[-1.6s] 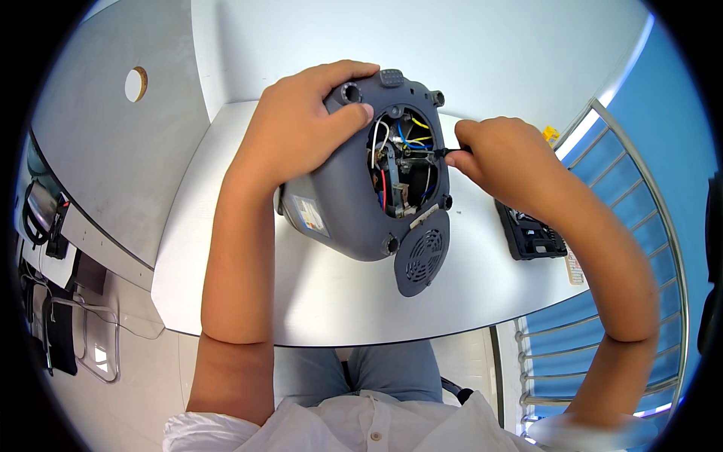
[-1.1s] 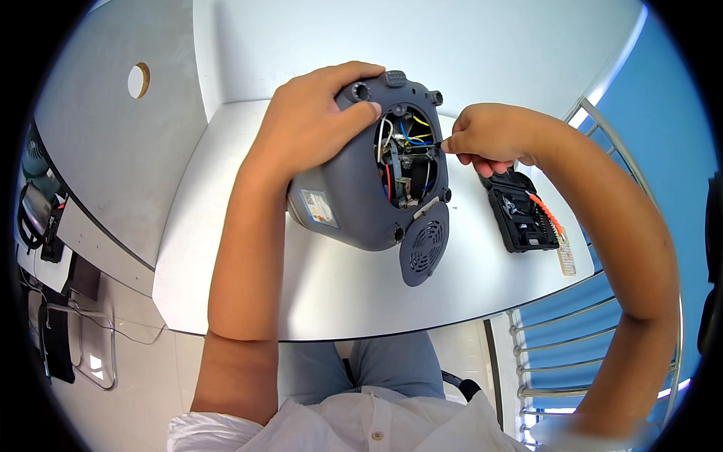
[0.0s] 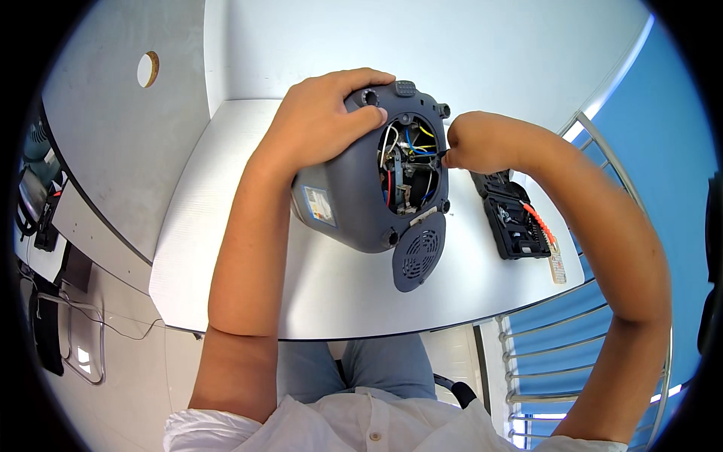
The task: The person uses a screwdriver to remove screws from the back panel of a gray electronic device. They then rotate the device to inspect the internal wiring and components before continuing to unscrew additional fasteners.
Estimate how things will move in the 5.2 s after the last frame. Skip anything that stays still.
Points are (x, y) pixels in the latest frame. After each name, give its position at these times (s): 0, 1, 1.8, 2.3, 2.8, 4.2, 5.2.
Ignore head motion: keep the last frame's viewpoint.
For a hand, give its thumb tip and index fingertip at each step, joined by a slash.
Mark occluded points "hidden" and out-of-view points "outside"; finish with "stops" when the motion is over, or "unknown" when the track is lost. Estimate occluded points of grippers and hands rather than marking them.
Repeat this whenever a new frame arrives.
gray rice cooker: (371, 169) (369, 171) (362, 167) (362, 167) (360, 165) (359, 158) (356, 154)
black-handled screwdriver: (444, 154) (444, 156) (439, 141) (434, 143) (437, 143) (438, 135) (429, 131)
left hand: (370, 114)/(379, 82) (376, 115)/(383, 82) (362, 111)/(368, 80) (362, 114)/(372, 84) (363, 113)/(371, 83) (355, 106)/(360, 78) (346, 103)/(353, 76)
right hand: (448, 160)/(471, 163) (459, 162)/(467, 161) (445, 144)/(462, 151) (459, 149)/(461, 146) (446, 147)/(462, 150) (444, 123)/(450, 109) (471, 85)/(457, 78)

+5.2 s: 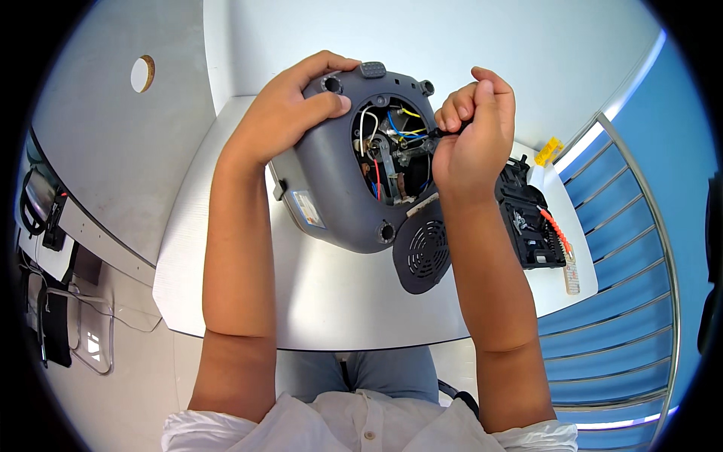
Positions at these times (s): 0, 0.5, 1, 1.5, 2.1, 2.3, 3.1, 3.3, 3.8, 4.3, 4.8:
right hand: (485, 82)/(470, 73) (483, 88)/(468, 78) (483, 90)/(462, 80) (486, 92)/(474, 74) (483, 87)/(476, 74) (482, 87)/(475, 76) (481, 94)/(475, 95) (487, 93)/(482, 101) (493, 82)/(477, 99) (491, 82)/(484, 116) (476, 84)/(453, 79)

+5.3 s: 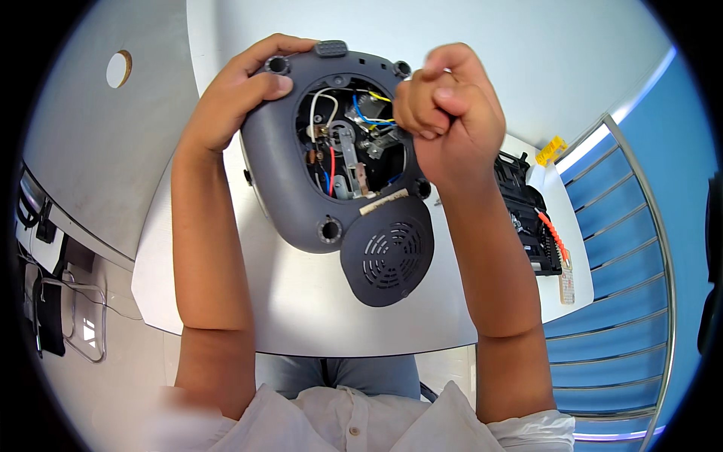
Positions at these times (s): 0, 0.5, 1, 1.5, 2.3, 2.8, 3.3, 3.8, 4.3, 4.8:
gray rice cooker: (336, 147) (331, 149) (331, 151) (326, 151) (329, 152) (325, 156) (324, 152) (325, 156) (318, 154) (324, 155)
black-handled screwdriver: (398, 127) (415, 125) (402, 132) (418, 127) (405, 124) (422, 131) (409, 121) (401, 132) (412, 130) (413, 134)
left hand: (285, 85)/(312, 52) (295, 88)/(321, 54) (297, 91)/(323, 55) (302, 93)/(327, 58) (305, 89)/(328, 54) (309, 94)/(332, 57) (303, 89)/(324, 54) (304, 95)/(330, 57) stops
right hand: (439, 86)/(423, 67) (448, 79)/(443, 62) (456, 71)/(436, 76) (490, 66)/(465, 67) (474, 63)/(454, 76) (494, 78)/(475, 78) (469, 61)/(453, 62) (473, 90)/(455, 98) (454, 84)/(456, 72) (469, 83)/(469, 70)

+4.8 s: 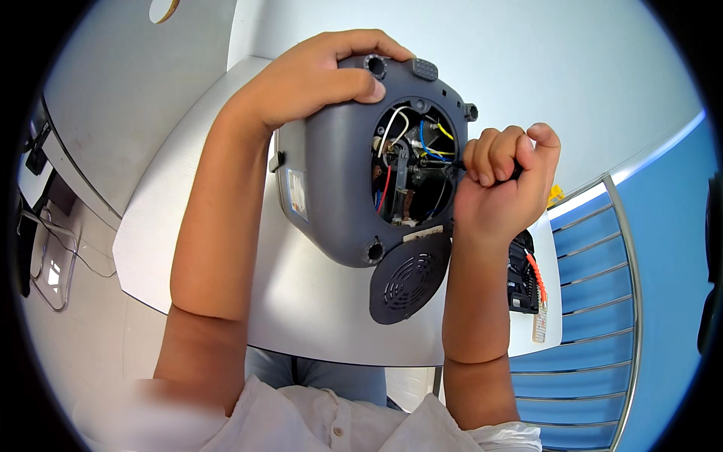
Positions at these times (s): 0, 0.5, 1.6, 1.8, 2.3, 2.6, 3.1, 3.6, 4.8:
right hand: (525, 136)/(528, 125) (528, 155)/(525, 147) (528, 156)/(529, 154) (534, 158)/(533, 159) (497, 146)/(506, 165) (479, 168)/(499, 163) (484, 180)/(493, 158) (477, 154)/(520, 175) (484, 178)/(496, 164)

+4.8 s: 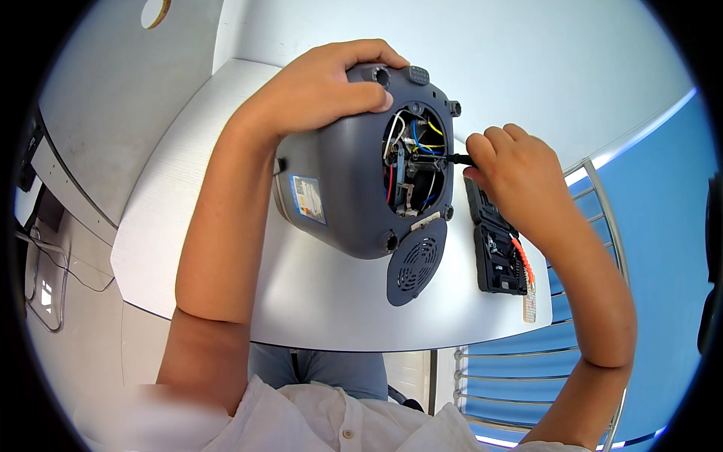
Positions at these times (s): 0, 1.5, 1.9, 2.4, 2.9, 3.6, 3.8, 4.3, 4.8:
gray rice cooker: (366, 163) (371, 176) (367, 170) (366, 170) (375, 184) (376, 179) (383, 186) (377, 176) (378, 174)
black-handled screwdriver: (461, 159) (461, 171) (454, 169) (444, 172) (463, 181) (464, 175) (464, 179) (462, 171) (455, 170)
left hand: (376, 101)/(395, 74) (394, 119)/(414, 87) (386, 110)/(406, 80) (382, 107)/(406, 80) (405, 128)/(423, 95) (399, 122)/(417, 89) (414, 133)/(430, 97) (400, 119)/(417, 88) (405, 117)/(415, 84)
right hand: (471, 170)/(482, 157) (471, 173)/(486, 182) (474, 181)/(478, 177) (469, 188)/(466, 181) (466, 182)/(478, 196) (473, 182)/(482, 179) (468, 184)/(482, 190) (482, 181)/(480, 170) (462, 175)/(477, 169)

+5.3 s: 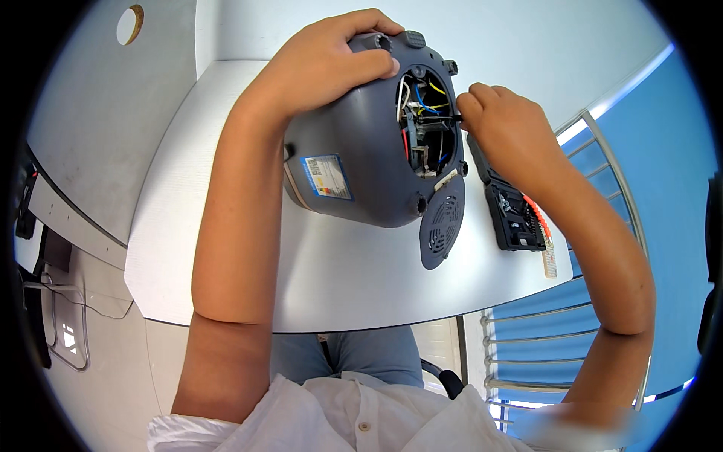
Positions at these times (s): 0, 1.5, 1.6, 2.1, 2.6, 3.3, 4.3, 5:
gray rice cooker: (376, 132) (387, 144) (386, 143) (389, 143) (379, 122) (375, 122) (392, 145) (397, 143)
black-handled screwdriver: (458, 118) (471, 128) (467, 126) (464, 132) (484, 159) (458, 191) (446, 194) (443, 182)
left hand: (389, 66)/(396, 37) (405, 83)/(411, 50) (403, 83)/(409, 50) (408, 82)/(414, 50) (346, 50)/(360, 28) (335, 53)/(352, 23) (358, 75)/(388, 38) (369, 71)/(397, 39)
right hand: (473, 122)/(472, 112) (485, 130)/(483, 119) (488, 131)/(482, 120) (473, 131)/(483, 132) (474, 163)/(476, 168) (452, 191)/(448, 208) (436, 196)/(423, 203) (442, 190)/(429, 182)

